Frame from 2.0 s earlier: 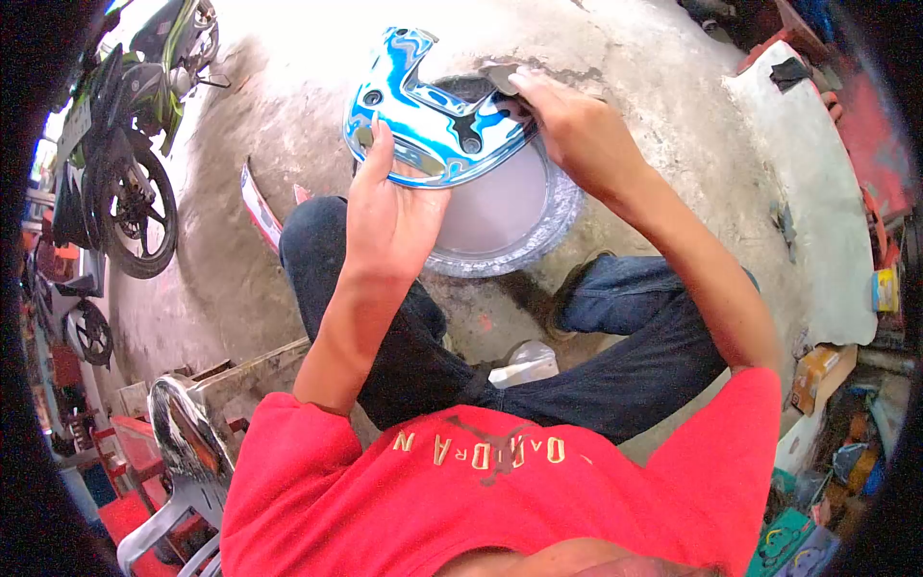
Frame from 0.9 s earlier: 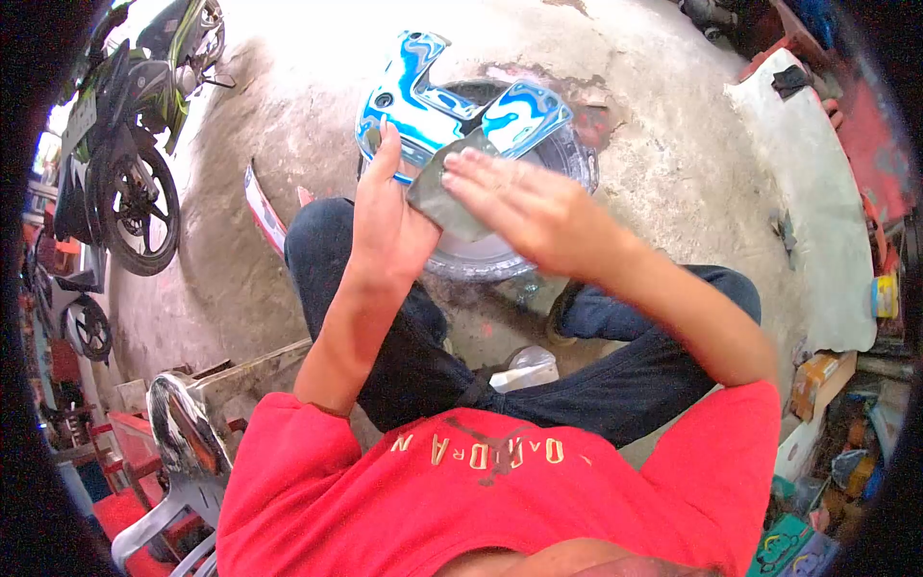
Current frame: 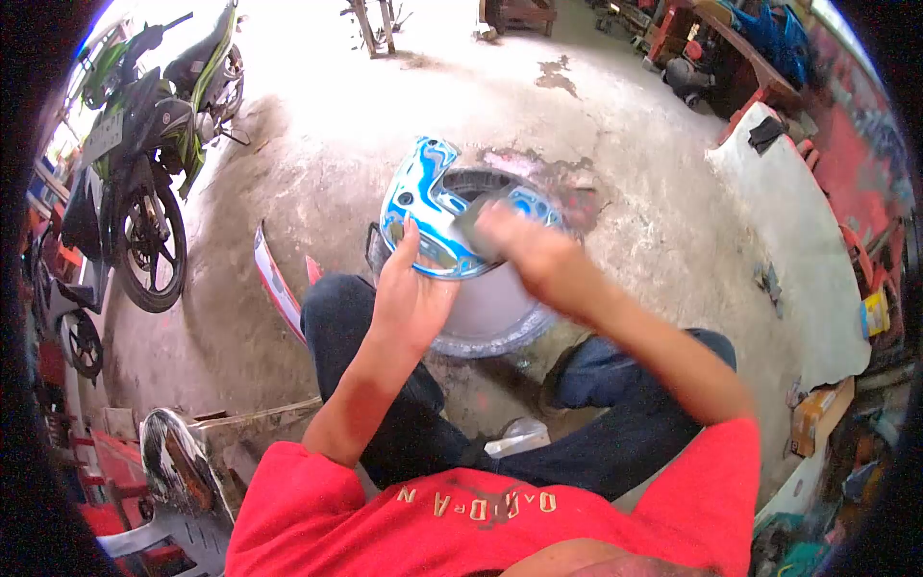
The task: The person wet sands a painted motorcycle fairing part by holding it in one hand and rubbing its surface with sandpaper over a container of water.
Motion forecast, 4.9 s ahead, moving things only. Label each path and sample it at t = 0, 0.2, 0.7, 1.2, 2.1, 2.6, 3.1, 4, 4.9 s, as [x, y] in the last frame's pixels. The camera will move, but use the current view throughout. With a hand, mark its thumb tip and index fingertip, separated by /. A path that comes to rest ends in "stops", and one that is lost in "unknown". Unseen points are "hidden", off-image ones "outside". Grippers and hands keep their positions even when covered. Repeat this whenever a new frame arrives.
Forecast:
dark gray sandpaper piece: [483, 226] [488, 212] [469, 252] [510, 192] [496, 195] [458, 267] [490, 212] [467, 256] [456, 280]
right hand: [514, 250]/[489, 221] [521, 234]/[499, 207] [509, 269]/[471, 245] [536, 221]/[510, 192] [531, 226]/[508, 196] [499, 286]/[463, 262] [525, 239]/[500, 208] [513, 270]/[474, 248] [500, 285]/[468, 261]

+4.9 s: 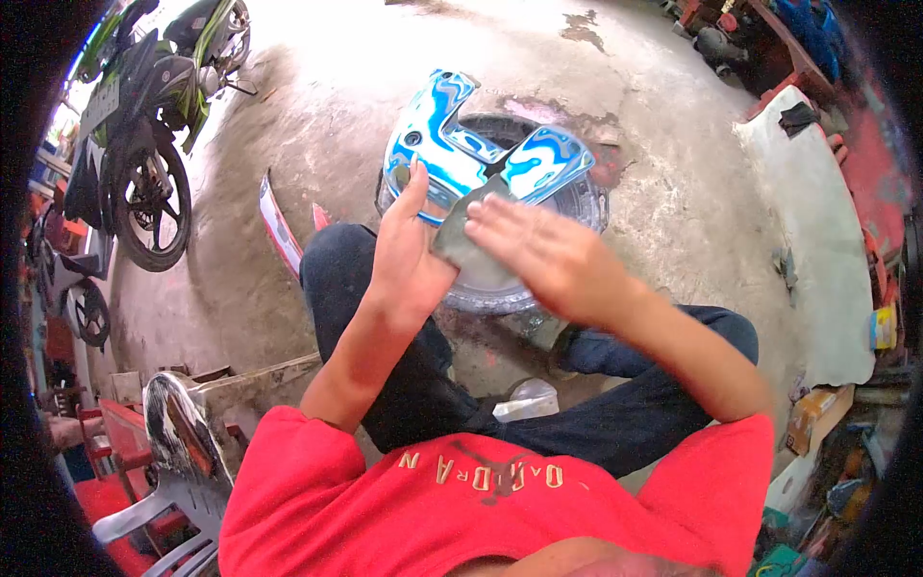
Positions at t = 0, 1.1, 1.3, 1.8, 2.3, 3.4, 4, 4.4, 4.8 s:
blue and white swirled fairing part: [460, 169] [433, 213] [429, 216] [433, 219] [482, 228] [496, 191] [483, 219] [485, 215] [478, 201]
dark gray sandpaper piece: [475, 234] [511, 231] [510, 251] [512, 179] [477, 176] [448, 196] [458, 189] [507, 134] [473, 160]
left hand: [420, 173]/[454, 151] [411, 190]/[426, 179] [407, 194]/[418, 183] [416, 195]/[430, 183] [478, 218]/[479, 195] [487, 230]/[484, 207] [485, 211]/[480, 183] [458, 186]/[480, 179] [429, 172]/[479, 165]
right hand: [525, 242]/[489, 212] [508, 239]/[516, 241] [500, 257]/[508, 253] [501, 176]/[516, 181] [504, 188]/[467, 160] [481, 216]/[452, 189] [502, 199]/[461, 178] [524, 164]/[499, 134] [497, 189]/[473, 161]

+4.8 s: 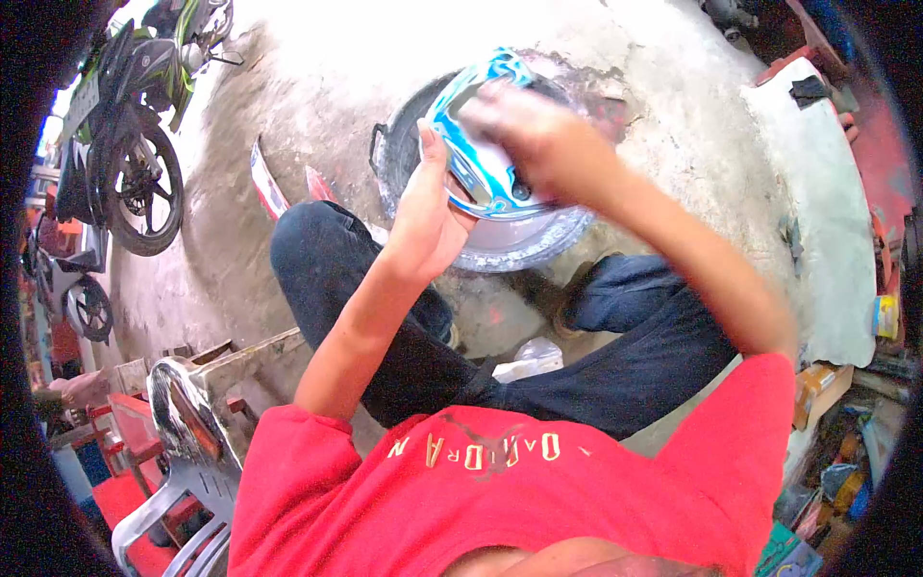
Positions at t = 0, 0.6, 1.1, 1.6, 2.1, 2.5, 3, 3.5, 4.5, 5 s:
blue and white swirled fairing part: [479, 156] [446, 119] [458, 139] [458, 136] [450, 135] [448, 144] [467, 133] [472, 137] [485, 144] [454, 159]
dark gray sandpaper piece: [473, 111] [480, 107] [533, 101] [479, 161] [503, 121] [485, 159] [517, 107] [501, 135] [518, 122] [477, 131]
left hand: [424, 126]/[480, 117] [400, 114]/[438, 90] [414, 138]/[443, 117] [415, 140]/[449, 116] [409, 133]/[439, 108] [396, 123]/[435, 110] [446, 145]/[454, 114] [424, 114]/[453, 97] [426, 120]/[454, 115] [398, 138]/[423, 136]
right hand: [500, 142]/[473, 113] [515, 142]/[478, 111] [553, 133]/[530, 98] [526, 187]/[487, 161] [533, 154]/[512, 123] [524, 180]/[493, 147] [547, 139]/[518, 104] [540, 150]/[514, 118] [528, 156]/[498, 118] [507, 157]/[477, 126]

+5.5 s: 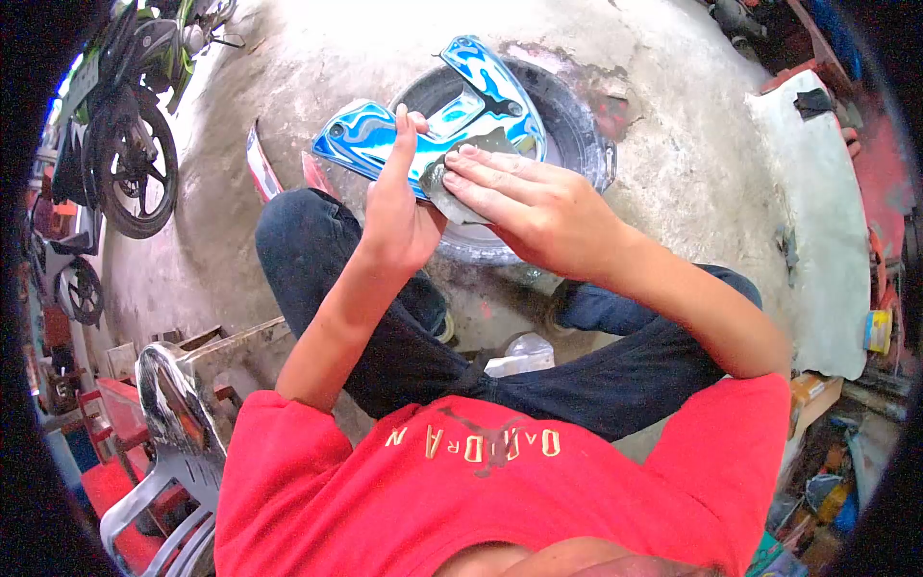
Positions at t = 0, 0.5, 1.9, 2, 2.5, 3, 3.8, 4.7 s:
blue and white swirled fairing part: [456, 136] [469, 145] [472, 140] [483, 148] [478, 140] [485, 139] [474, 136] [475, 140]
dark gray sandpaper piece: [467, 180] [520, 107] [467, 191] [510, 119] [467, 192] [523, 103] [479, 184] [502, 133]
left hand: [397, 119]/[423, 125] [406, 117]/[431, 119] [408, 116]/[440, 88] [407, 117]/[442, 87] [411, 123]/[435, 104] [430, 142]/[438, 101] [422, 129]/[443, 102] [405, 120]/[438, 111]
right hand: [494, 205]/[457, 178] [543, 141]/[517, 110] [502, 212]/[455, 181] [531, 142]/[501, 103] [498, 220]/[450, 193] [542, 145]/[510, 111] [516, 200]/[470, 171] [532, 163]/[500, 129]

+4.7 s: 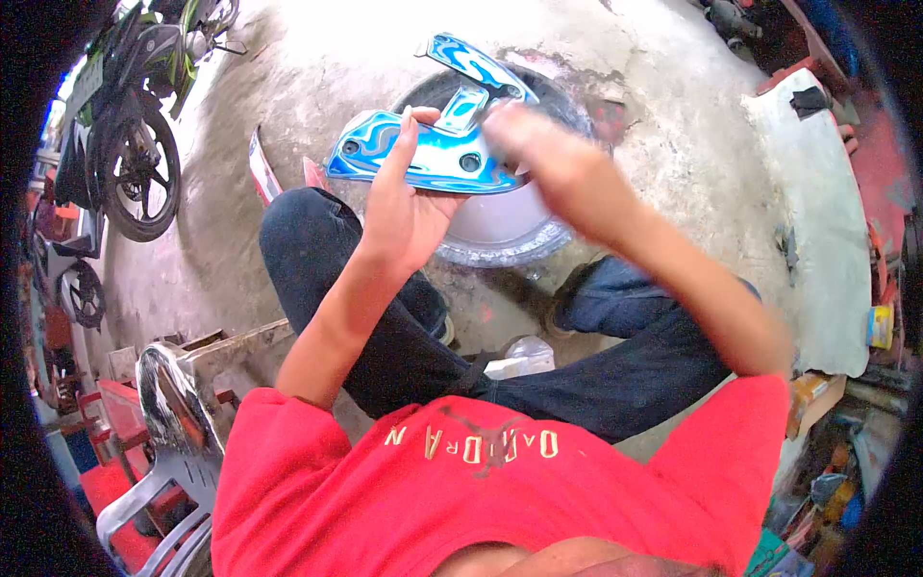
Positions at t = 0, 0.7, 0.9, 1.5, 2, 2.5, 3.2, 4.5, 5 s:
dark gray sandpaper piece: [498, 130] [472, 187] [515, 108] [517, 94] [466, 204] [514, 112] [500, 143] [473, 184] [511, 112]
left hand: [404, 119]/[436, 109] [411, 125]/[436, 116] [414, 125]/[440, 120] [410, 121]/[435, 119] [406, 118]/[431, 120] [412, 122]/[433, 125] stops
right hand: [527, 159]/[495, 126] [507, 199]/[462, 178] [547, 134]/[517, 102] [547, 132]/[520, 97] [502, 230]/[460, 204] [540, 149]/[515, 109] [527, 167]/[494, 138] [506, 205]/[467, 177] [546, 137]/[513, 112]

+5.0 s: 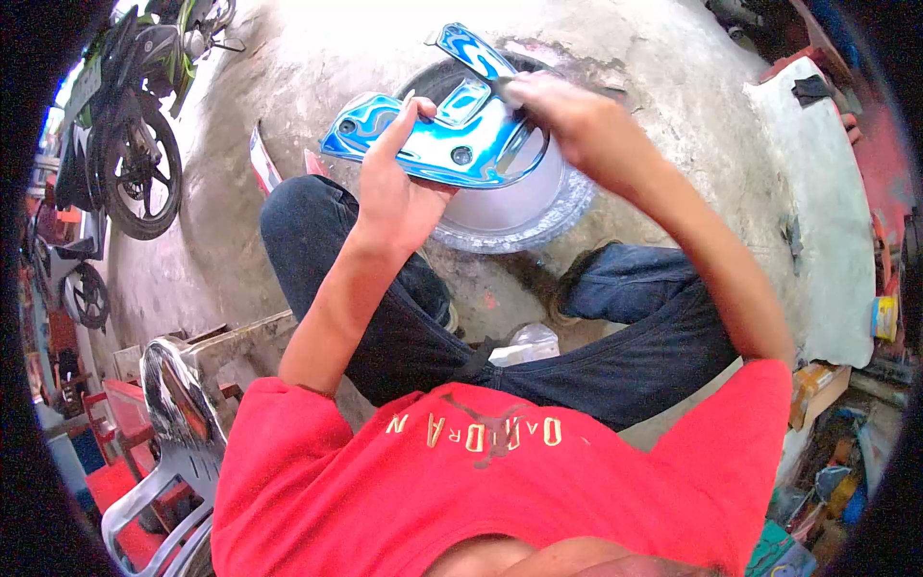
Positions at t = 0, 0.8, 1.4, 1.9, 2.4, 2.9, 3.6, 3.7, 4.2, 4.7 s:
blue and white swirled fairing part: [476, 128] [478, 123] [465, 123] [477, 128] [488, 139] [493, 143] [465, 142] [465, 143] [470, 129] [468, 121]
dark gray sandpaper piece: [509, 94] [463, 197] [517, 103] [593, 48] [531, 97] [574, 70] [505, 116] [505, 118] [505, 86] [494, 119]
left hand: [410, 105]/[430, 110] [398, 100]/[413, 111] [381, 95]/[395, 108] [395, 99]/[411, 112] [418, 104]/[430, 118] [423, 105]/[438, 120] [409, 102]/[423, 112] [410, 105]/[421, 114] [391, 102]/[418, 111] [407, 89]/[429, 99]
right hand: [544, 118]/[510, 93] [499, 222]/[452, 196] [561, 101]/[533, 71] [596, 40]/[589, 30] [562, 96]/[553, 75] [565, 80]/[566, 58] [528, 152]/[517, 121] [524, 151]/[518, 114] [528, 131]/[500, 84] [535, 139]/[502, 109]

